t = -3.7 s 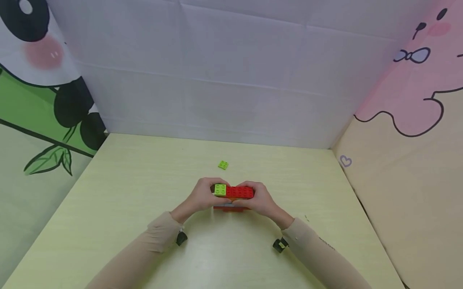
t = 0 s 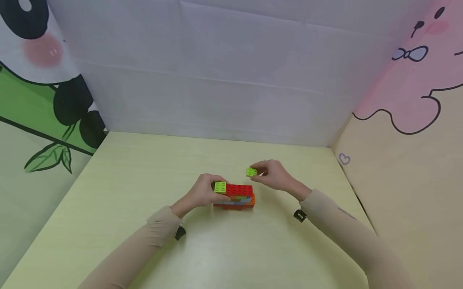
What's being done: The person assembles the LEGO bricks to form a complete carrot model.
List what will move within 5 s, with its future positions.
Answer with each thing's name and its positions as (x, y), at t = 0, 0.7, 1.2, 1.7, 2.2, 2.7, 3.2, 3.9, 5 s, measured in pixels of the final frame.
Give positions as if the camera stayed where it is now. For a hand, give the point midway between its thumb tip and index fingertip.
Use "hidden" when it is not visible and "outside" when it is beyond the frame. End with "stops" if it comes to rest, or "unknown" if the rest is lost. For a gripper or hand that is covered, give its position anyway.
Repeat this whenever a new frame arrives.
lime green square LEGO brick: (251, 172) (255, 184) (253, 188) stops
right hand: (244, 173) (246, 185) (245, 190) (242, 192) (242, 192) (242, 192) (242, 192) (242, 192) (239, 194)

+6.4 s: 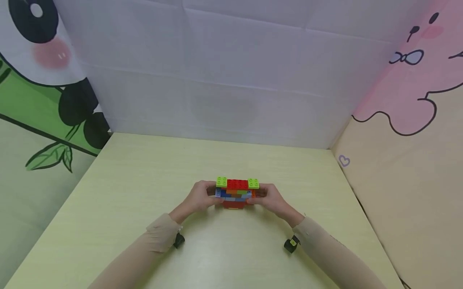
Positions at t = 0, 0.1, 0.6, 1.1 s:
multicolored LEGO carrot model: (236, 193) (235, 192) (235, 184) (233, 178)
lime green square LEGO brick: (221, 182) (222, 181) (222, 167) (221, 163)
lime green square LEGO brick: (253, 184) (254, 183) (251, 169) (246, 164)
left hand: (218, 194) (217, 193) (217, 181) (215, 175)
right hand: (240, 194) (240, 192) (240, 183) (239, 178)

